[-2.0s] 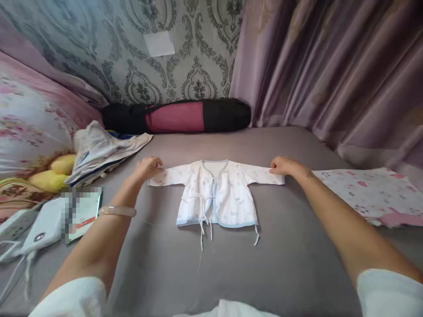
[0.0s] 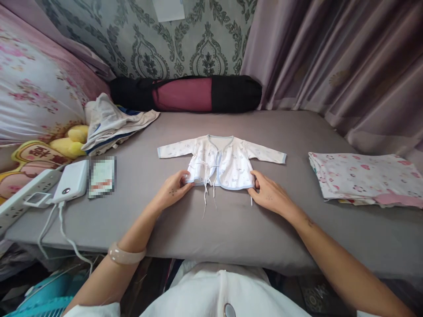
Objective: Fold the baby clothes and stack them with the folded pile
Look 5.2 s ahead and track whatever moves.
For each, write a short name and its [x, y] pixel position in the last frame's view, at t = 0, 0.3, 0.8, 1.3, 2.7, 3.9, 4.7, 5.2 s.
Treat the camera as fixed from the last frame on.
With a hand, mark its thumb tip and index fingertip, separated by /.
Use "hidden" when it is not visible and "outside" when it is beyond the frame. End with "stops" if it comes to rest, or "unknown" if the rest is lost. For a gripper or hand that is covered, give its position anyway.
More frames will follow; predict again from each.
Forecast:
left hand: [192, 184]/[190, 176] [185, 182]/[189, 174] [180, 184]/[184, 178] [212, 178]/[213, 177] [210, 175]/[215, 173] [256, 192]/[252, 189] [209, 164]/[210, 166] [195, 164]/[193, 165]
right hand: [253, 189]/[250, 176] [254, 186]/[248, 174] [259, 188]/[253, 181] [218, 182]/[218, 178] [215, 175]/[215, 178] [254, 157]/[249, 159] [227, 145]/[224, 148] [220, 151]/[218, 152]

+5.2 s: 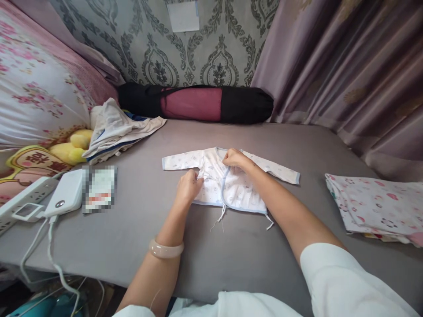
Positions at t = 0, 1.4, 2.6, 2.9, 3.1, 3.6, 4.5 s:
left hand: [201, 179]/[198, 179] [196, 173]/[202, 163] [242, 196]/[235, 179] [240, 188]/[233, 176] [239, 190]/[230, 174] [232, 183]/[224, 171] [231, 184]/[223, 169]
right hand: [228, 165]/[226, 167] [222, 174]/[224, 164] [232, 161]/[235, 154] [245, 151]/[243, 150] [245, 152]/[243, 151] [223, 155]/[224, 159] [216, 147]/[213, 147]

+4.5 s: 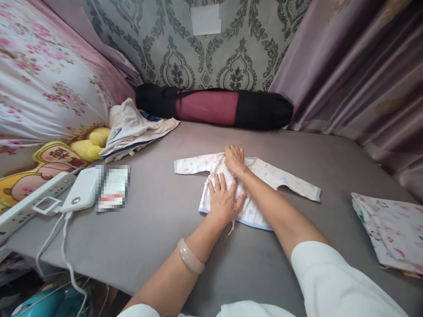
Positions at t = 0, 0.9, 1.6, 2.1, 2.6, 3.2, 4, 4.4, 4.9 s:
left hand: [244, 195]/[236, 177] [232, 191]/[230, 178] [228, 205]/[226, 190] [191, 194]/[190, 180] [242, 189]/[246, 179] [268, 182]/[270, 174] [277, 185]/[268, 167] [276, 186]/[267, 166] [240, 174]/[236, 164]
right hand: [229, 153]/[225, 153] [241, 182]/[245, 171] [240, 245]/[237, 217] [273, 265]/[252, 252] [313, 189]/[304, 186] [311, 189]/[312, 188] [317, 156]/[311, 160] [289, 158]/[283, 159] [270, 160]/[267, 162]

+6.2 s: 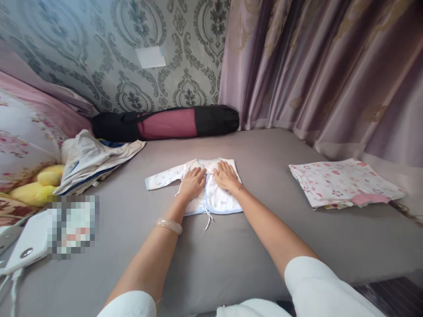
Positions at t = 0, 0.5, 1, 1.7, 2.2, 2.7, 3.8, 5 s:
left hand: [204, 178]/[206, 170] [205, 178]/[206, 171] [166, 174]/[167, 167] [151, 167]/[152, 169] [154, 149]/[154, 155] [184, 150]/[185, 153] [199, 169]/[198, 164] [202, 170]/[197, 163]
right hand: [215, 170]/[219, 163] [227, 169]/[232, 161] [207, 168]/[209, 162] [185, 170]/[188, 163] [184, 172]/[186, 163] unknown

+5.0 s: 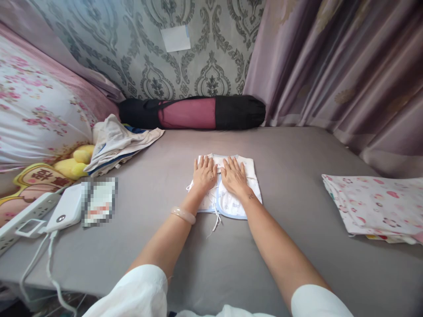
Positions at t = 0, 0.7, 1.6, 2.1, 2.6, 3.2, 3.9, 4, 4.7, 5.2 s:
white baby shirt with blue trim: [225, 185] [225, 185] [225, 185] [225, 185] [225, 185] [224, 185] [225, 183] [225, 181] [225, 170] [225, 168]
left hand: [216, 166]/[212, 158] [217, 167]/[210, 159] [219, 196]/[215, 181] [220, 207]/[216, 188] [210, 202]/[208, 186] [194, 200]/[189, 190] [196, 191]/[197, 191] [195, 186]/[198, 185] [203, 177]/[204, 168] [207, 167]/[208, 161]
right hand: [222, 169]/[223, 161] [230, 167]/[237, 160] [221, 194]/[221, 180] [229, 201]/[229, 185] [245, 197]/[241, 184] [259, 201]/[256, 197] [259, 202]/[252, 194] [257, 204]/[250, 190] [251, 190]/[248, 170] [246, 177]/[244, 164]

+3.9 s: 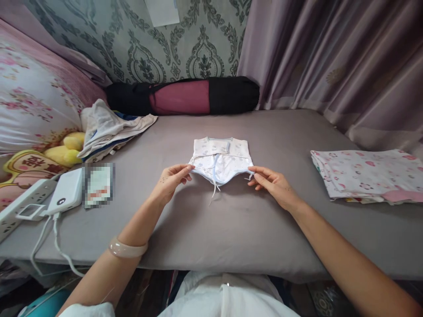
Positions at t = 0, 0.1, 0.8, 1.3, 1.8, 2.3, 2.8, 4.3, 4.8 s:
white baby shirt with blue trim: [221, 161] [221, 159] [221, 150] stops
left hand: [194, 167]/[195, 169] [193, 163]/[196, 164] [200, 156]/[201, 149] [204, 149]/[204, 143] [204, 148]/[202, 141] [205, 150]/[203, 144] [219, 148]/[217, 141] [218, 145]/[215, 138] [218, 147]/[217, 141]
right hand: [254, 175]/[247, 170] [252, 177]/[245, 166] [246, 166]/[243, 148] [241, 155]/[239, 144] [243, 152]/[240, 142] [244, 151]/[244, 143] [235, 142]/[232, 141] [227, 142]/[224, 137] [222, 148]/[221, 142]

